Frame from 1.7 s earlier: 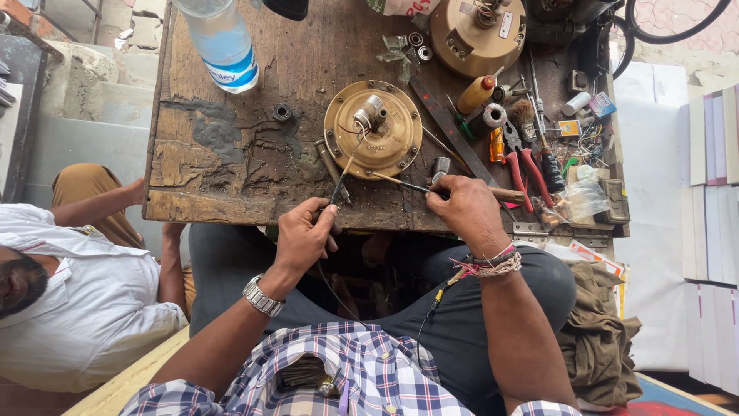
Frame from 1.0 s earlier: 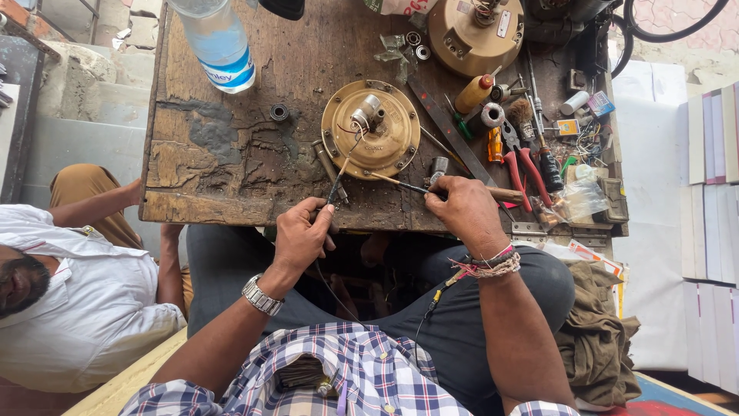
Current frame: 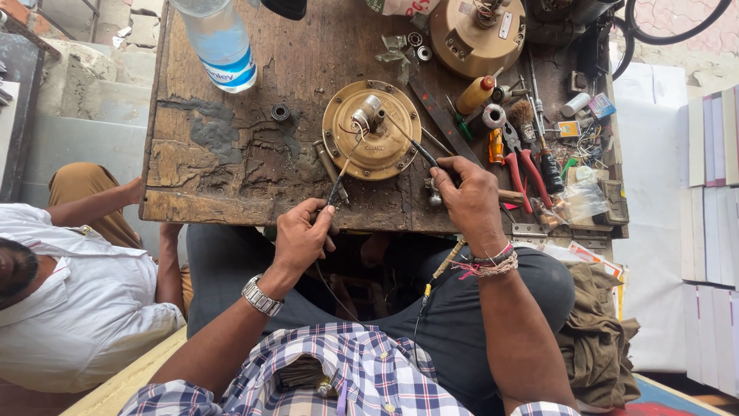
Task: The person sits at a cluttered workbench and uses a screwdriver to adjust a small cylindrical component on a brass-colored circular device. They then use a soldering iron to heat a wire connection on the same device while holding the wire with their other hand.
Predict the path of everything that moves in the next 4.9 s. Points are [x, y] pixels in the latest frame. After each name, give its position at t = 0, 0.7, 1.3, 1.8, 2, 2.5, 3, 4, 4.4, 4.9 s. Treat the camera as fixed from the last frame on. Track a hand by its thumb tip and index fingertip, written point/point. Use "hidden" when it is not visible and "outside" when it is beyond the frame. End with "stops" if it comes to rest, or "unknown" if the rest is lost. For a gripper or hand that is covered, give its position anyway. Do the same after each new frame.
black test probe with thin black lead: [335, 191] [335, 187] [337, 193] [335, 191] [335, 191] [335, 190] [328, 172] [322, 169] stops
black test probe with yellow-taped lead: [427, 155] [418, 173] [412, 173] [411, 175] [411, 175] [412, 175] [413, 175] [414, 174] [435, 153] [424, 157]
left hand: [331, 208]/[335, 208] [332, 204]/[337, 203] [332, 211]/[337, 211] [332, 209]/[335, 209] [332, 210]/[335, 209] [332, 209]/[335, 209] [328, 184]/[333, 186] [322, 183]/[327, 185] stops
right hand: [433, 170]/[437, 163] [432, 183]/[436, 178] [422, 185]/[426, 180] [422, 187]/[425, 180] [422, 187]/[425, 180] [422, 186]/[425, 181] [423, 186]/[426, 179] [424, 185]/[427, 179] [443, 167]/[447, 162] [432, 170]/[435, 164]

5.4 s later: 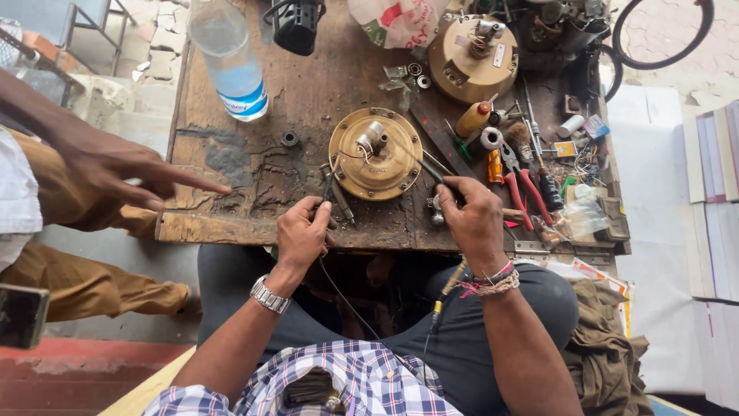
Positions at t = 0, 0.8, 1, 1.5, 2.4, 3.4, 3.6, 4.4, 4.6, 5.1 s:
black test probe with thin black lead: [327, 188] [350, 224] [352, 223] [352, 225] [351, 227] [353, 224] [348, 217] [327, 186] stops
left hand: [329, 203]/[333, 204] [346, 240]/[349, 239] [347, 240]/[350, 239] [348, 240]/[349, 241] [348, 241]/[349, 241] [348, 241]/[349, 242] [335, 233]/[338, 232] [327, 202]/[331, 202] stops

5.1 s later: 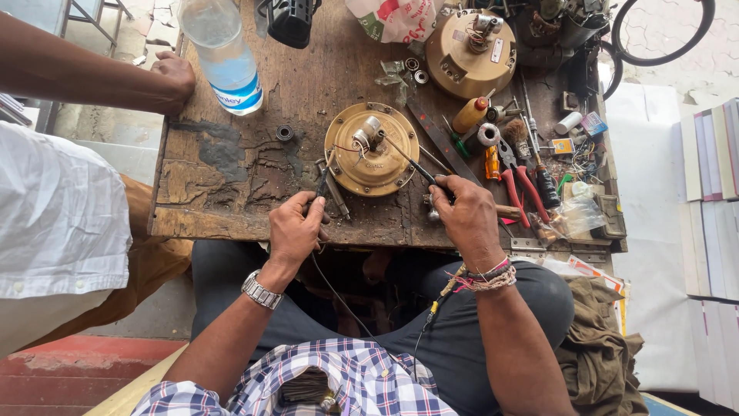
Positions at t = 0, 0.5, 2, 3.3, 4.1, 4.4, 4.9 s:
black test probe with thin black lead: [322, 183] [340, 199] [333, 207] [333, 205] [337, 200] [343, 198] [329, 188]
black test probe with yellow-taped lead: [424, 173] [425, 174] [426, 176] [416, 203] stops
left hand: [322, 199]/[326, 200] [337, 216]/[341, 213] [328, 224]/[331, 222] [329, 222]/[331, 219] [334, 217]/[337, 212] [341, 213]/[343, 210] [328, 205]/[332, 202]
right hand: [432, 187]/[437, 180] [431, 188]/[436, 181] [431, 188]/[437, 181] [426, 212]/[432, 203] stops

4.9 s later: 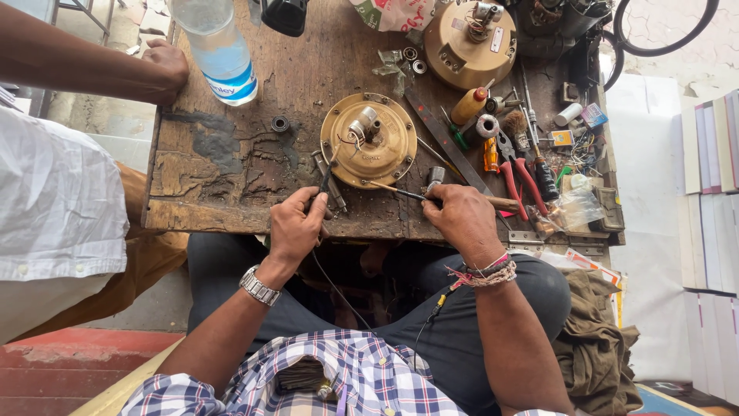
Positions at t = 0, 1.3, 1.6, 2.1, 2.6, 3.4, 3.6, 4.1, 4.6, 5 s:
black test probe with thin black lead: [324, 180] [407, 159] [454, 215] [536, 142] [568, 228] [615, 352] stops
black test probe with yellow-taped lead: [412, 195] [406, 167] [443, 212] [536, 131] [557, 212] [587, 326] stops
thin motor lead wires: [354, 140] [354, 140] [354, 140] [354, 140] [354, 140] [354, 140] [354, 140] [356, 140] [352, 148] [354, 158]
left hand: [325, 197]/[328, 194] [397, 185]/[398, 187] [440, 221]/[446, 211] [535, 133]/[533, 129] [578, 269]/[577, 267] [339, 198]/[339, 182] [289, 165]/[287, 152] [344, 152]/[355, 127] [336, 163]/[338, 154] [346, 180]/[345, 171]
right hand: [424, 204]/[429, 195] [413, 197]/[415, 190] [445, 331]/[485, 306] outside outside [468, 302]/[525, 253] [420, 148]/[427, 132] [388, 171]/[393, 164] [367, 178]/[367, 173] [357, 175]/[366, 158]

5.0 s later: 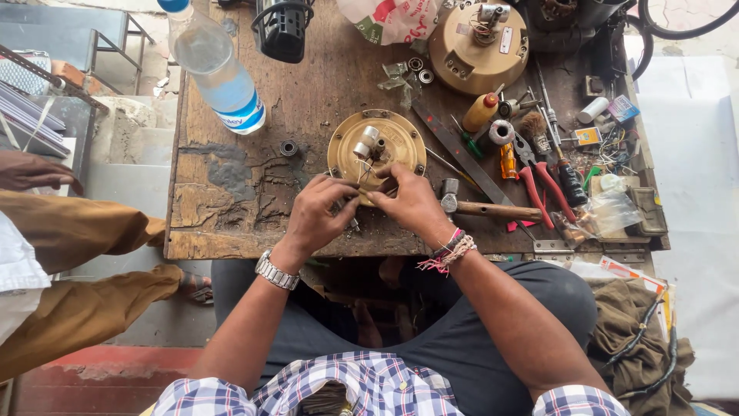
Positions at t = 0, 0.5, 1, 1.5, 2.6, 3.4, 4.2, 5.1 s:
thin motor lead wires: [363, 177] [367, 168] [370, 167] [383, 165] [383, 164] [387, 164] stops
left hand: [358, 199]/[356, 190] [358, 169]/[361, 163] [360, 160]/[365, 157] [368, 172]/[370, 158] [374, 158]/[377, 156] [390, 167]/[390, 158] stops
right hand: [370, 192]/[378, 174] [373, 184]/[376, 174] [388, 174]/[391, 170] [395, 170]/[397, 163] [390, 170]/[390, 164] [383, 164]/[390, 160] [389, 165]/[392, 162] [386, 156]/[382, 166]

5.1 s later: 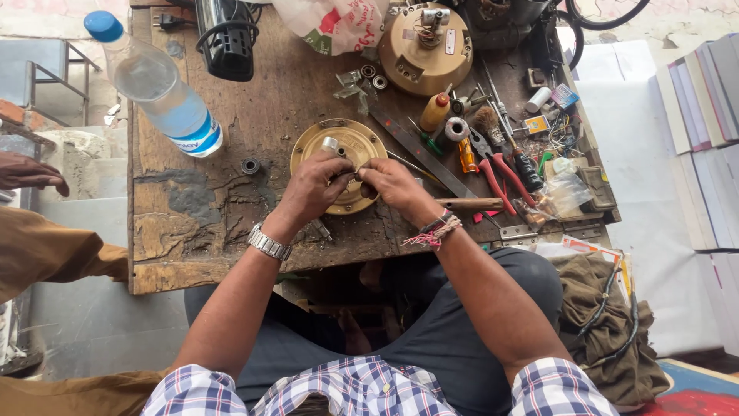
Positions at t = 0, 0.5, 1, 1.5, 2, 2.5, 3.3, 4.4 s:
thin motor lead wires: [356, 173] [354, 171] [353, 169] [335, 177] [328, 175] [338, 178] [352, 179] [353, 172]
left hand: [355, 175]/[355, 163] [356, 175]/[357, 164] [357, 175]/[357, 163] [316, 179]/[311, 168] [323, 175]/[325, 172] [336, 179]/[331, 160] [351, 174]/[350, 164] [348, 169]/[350, 166]
right hand: [350, 163]/[347, 174] [352, 169]/[358, 171] [355, 169]/[359, 164] [360, 195]/[364, 185] [329, 182]/[333, 166] [344, 186]/[347, 182] [357, 184]/[357, 177] [359, 177]/[362, 170]

